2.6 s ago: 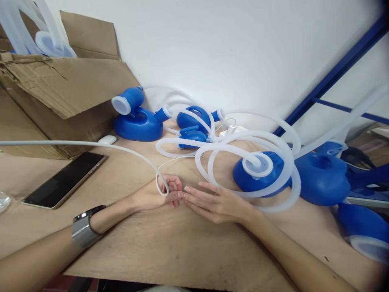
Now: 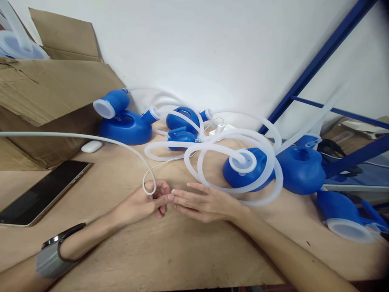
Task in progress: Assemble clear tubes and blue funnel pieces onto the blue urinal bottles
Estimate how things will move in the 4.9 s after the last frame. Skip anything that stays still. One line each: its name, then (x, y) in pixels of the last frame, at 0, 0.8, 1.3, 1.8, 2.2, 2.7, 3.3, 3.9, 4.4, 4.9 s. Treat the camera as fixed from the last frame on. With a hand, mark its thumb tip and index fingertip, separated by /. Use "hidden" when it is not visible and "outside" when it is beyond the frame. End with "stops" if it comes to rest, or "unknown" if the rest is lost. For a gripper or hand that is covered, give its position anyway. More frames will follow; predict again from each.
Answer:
left hand: (180, 196)/(169, 199) (176, 193)/(167, 195) (169, 185)/(168, 186) (176, 192)/(169, 192) (179, 206)/(168, 204) (170, 192)/(166, 190) (174, 190)/(168, 194) (175, 186)/(168, 192) (178, 203)/(168, 204) (174, 193)/(167, 195)
right hand: (190, 205)/(173, 204) (185, 204)/(171, 198) (191, 198)/(175, 195) (188, 203)/(175, 198) (189, 208)/(176, 205) (187, 205)/(174, 199) (187, 206)/(175, 200) (188, 204)/(175, 200) (190, 208)/(173, 204) (187, 206)/(172, 200)

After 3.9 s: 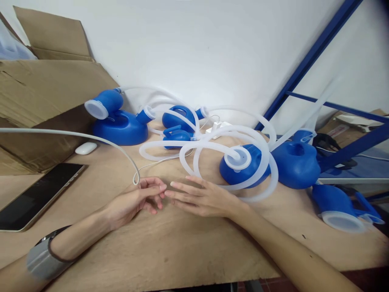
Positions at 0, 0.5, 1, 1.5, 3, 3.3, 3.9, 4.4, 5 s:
left hand: (170, 186)/(164, 192) (173, 202)/(164, 203) (169, 192)/(163, 194) (171, 191)/(165, 194) (172, 190)/(165, 189) (172, 188)/(164, 189) (166, 179)/(164, 182) (166, 180)/(164, 182) (168, 183)/(165, 183)
right hand: (184, 202)/(171, 199) (186, 207)/(169, 204) (184, 205)/(168, 199) (187, 199)/(171, 195) (182, 202)/(169, 197) (177, 205)/(169, 194) (180, 203)/(168, 196) (179, 204)/(170, 195) (178, 204)/(169, 191)

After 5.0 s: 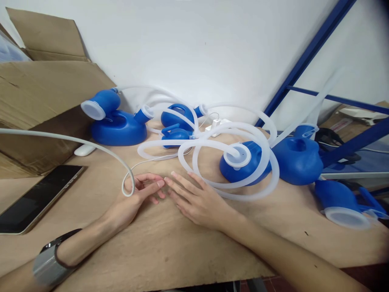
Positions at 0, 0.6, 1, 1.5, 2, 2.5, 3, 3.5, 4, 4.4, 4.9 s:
left hand: (167, 182)/(164, 182) (166, 184)/(162, 187) (164, 179)/(158, 183) (165, 179)/(158, 179) (170, 186)/(164, 186) (173, 201)/(163, 201) (170, 200)/(163, 200) (167, 189)/(163, 190) (168, 200)/(165, 196) (163, 201)/(163, 199) (166, 201)/(163, 199)
right hand: (178, 204)/(169, 191) (179, 205)/(162, 198) (179, 207)/(164, 198) (177, 208)/(165, 196) (178, 208)/(166, 197) (183, 208)/(168, 202) (186, 207)/(168, 204) (185, 204)/(170, 199) (187, 206)/(171, 204) stops

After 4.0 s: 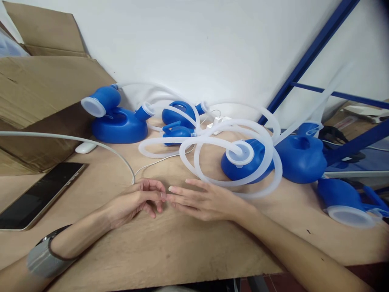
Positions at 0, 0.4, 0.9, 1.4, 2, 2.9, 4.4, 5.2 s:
left hand: (169, 198)/(166, 194) (165, 199)/(165, 197) (168, 199)/(164, 197) (173, 207)/(164, 203) (167, 184)/(162, 188) (171, 189)/(168, 192) (176, 206)/(164, 204) (171, 190)/(166, 191)
right hand: (188, 204)/(172, 201) (187, 204)/(172, 203) (187, 205)/(171, 203) (186, 209)/(171, 207) (181, 208)/(164, 204) (187, 199)/(165, 199) (187, 193)/(165, 196) (191, 185)/(167, 187)

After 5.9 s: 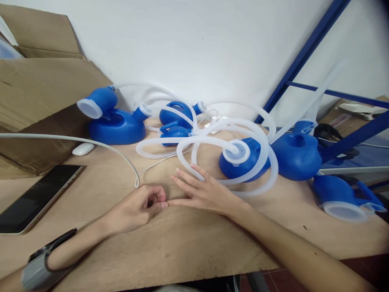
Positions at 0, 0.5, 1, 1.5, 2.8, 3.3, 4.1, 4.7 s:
left hand: (171, 206)/(160, 209) (168, 190)/(161, 194) (169, 191)/(163, 194) (169, 192)/(164, 193) (167, 186)/(166, 188) (170, 187)/(164, 187) (164, 179)/(162, 183) (165, 182)/(162, 185)
right hand: (186, 192)/(162, 199) (188, 186)/(164, 190) (189, 186)/(165, 189) (189, 189)/(166, 188) (188, 188)/(167, 184) (183, 191)/(165, 181) stops

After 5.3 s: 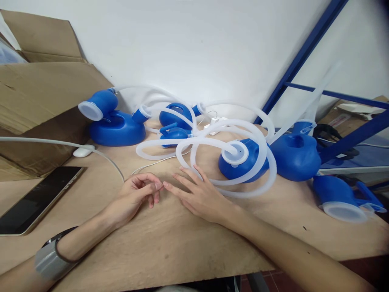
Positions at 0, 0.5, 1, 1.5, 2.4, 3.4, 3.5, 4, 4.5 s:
left hand: (165, 184)/(161, 187) (166, 186)/(161, 189) (165, 185)/(165, 187) (165, 186)/(165, 187) (168, 219)/(183, 189) (169, 219)/(191, 213) (171, 219)/(191, 208) (171, 223)/(180, 202) (166, 239)/(174, 213)
right hand: (181, 196)/(164, 184) (181, 196)/(164, 186) (181, 197)/(165, 183) (180, 196)/(167, 183) (178, 195)/(183, 190) (186, 219)/(189, 216) (192, 211)/(193, 212) (183, 195)/(190, 191) (179, 209)/(186, 202)

